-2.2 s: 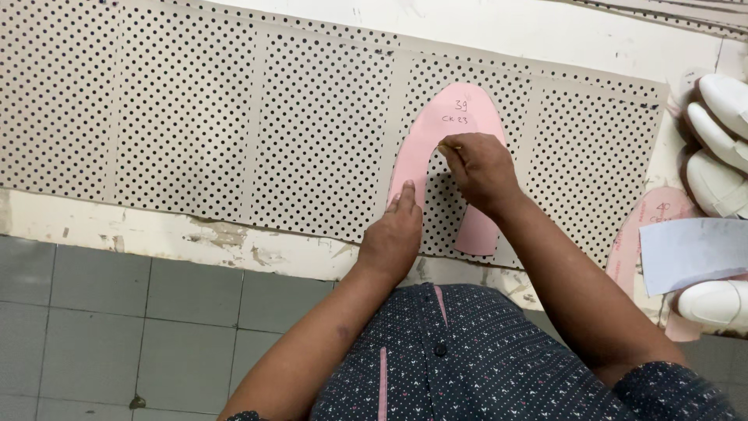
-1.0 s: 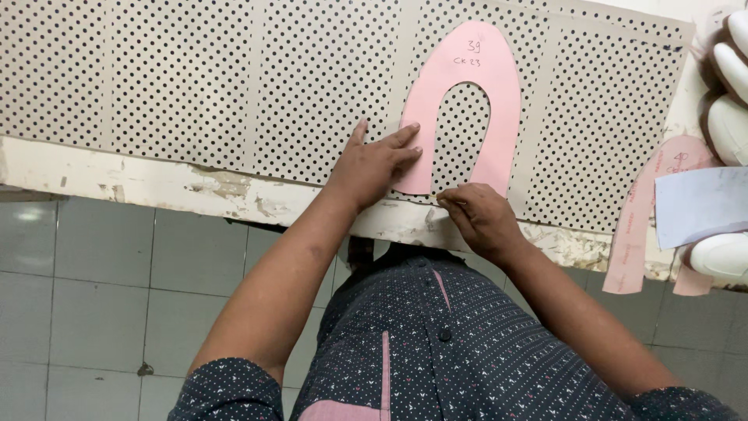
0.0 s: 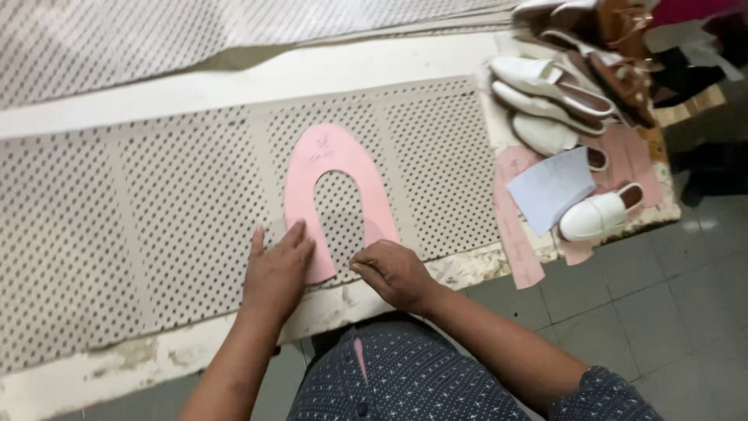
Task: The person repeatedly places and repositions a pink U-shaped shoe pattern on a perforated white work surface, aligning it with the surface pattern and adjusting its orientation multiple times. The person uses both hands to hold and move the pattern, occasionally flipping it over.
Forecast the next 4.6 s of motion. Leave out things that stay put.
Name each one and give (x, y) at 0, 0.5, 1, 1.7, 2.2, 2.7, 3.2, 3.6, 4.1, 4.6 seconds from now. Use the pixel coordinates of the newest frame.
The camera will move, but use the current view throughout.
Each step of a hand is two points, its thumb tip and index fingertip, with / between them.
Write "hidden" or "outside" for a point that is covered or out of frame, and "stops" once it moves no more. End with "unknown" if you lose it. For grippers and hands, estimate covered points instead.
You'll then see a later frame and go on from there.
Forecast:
pink U-shaped shoe pattern, size 39: (326, 158) (333, 150) (322, 142) (319, 136) (404, 163) (357, 240) (412, 191) (423, 201) (420, 200) (442, 214)
thin gold marking pen: (360, 262) (414, 216) (395, 173) (372, 162) hidden hidden hidden hidden hidden hidden
left hand: (300, 257)/(308, 240) (321, 231)/(311, 232) (315, 219)/(308, 215) (296, 202)/(273, 194) (334, 240)/(346, 233) (256, 265)/(265, 254) (266, 229)/(248, 203) (262, 231)/(240, 207) (261, 235)/(239, 209) (335, 255)/(318, 237)
right hand: (358, 269)/(359, 263) (414, 225)/(409, 212) (390, 176)/(387, 169) (359, 180)/(370, 155) (449, 149)/(435, 141) (415, 194)/(421, 216) (450, 166)/(456, 158) (460, 185)/(470, 173) (453, 182)/(464, 168) (455, 182)/(466, 164)

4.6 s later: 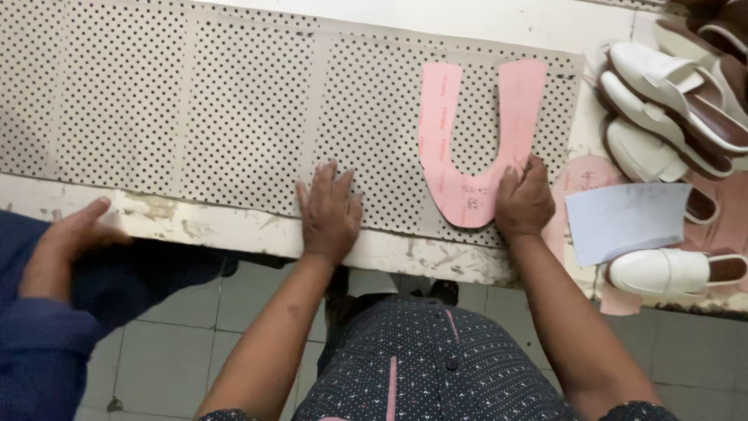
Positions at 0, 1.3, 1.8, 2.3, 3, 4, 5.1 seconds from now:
pink U-shaped shoe pattern, size 39: (472, 188) (493, 197) (493, 197) (493, 197) (493, 197) (524, 202) (507, 189)
thin gold marking pen: hidden hidden hidden hidden hidden (572, 202) (545, 188)
long beige perforated sheet: (240, 117) (261, 114) (265, 109) stops
left hand: (354, 195)/(344, 172) (379, 223)/(374, 189) (386, 211)/(365, 175) (386, 207)/(362, 173) (431, 206)/(418, 165) (427, 204)/(418, 167) (451, 195)/(442, 154)
right hand: (509, 167)/(531, 151) (554, 214)/(563, 195) (516, 190)/(536, 159) (517, 207)/(538, 181) (548, 235)/(554, 209) (549, 200)/(549, 205) (532, 192)/(542, 174)

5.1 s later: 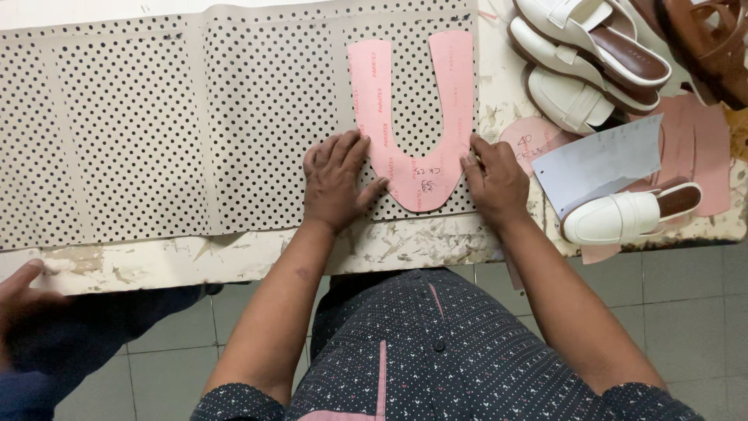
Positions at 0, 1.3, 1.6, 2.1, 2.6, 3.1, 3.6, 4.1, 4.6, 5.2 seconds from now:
left hand: (383, 182)/(364, 140) (379, 177)/(361, 135) (378, 181)/(364, 147) (380, 186)/(366, 156) (379, 190)/(361, 139) stops

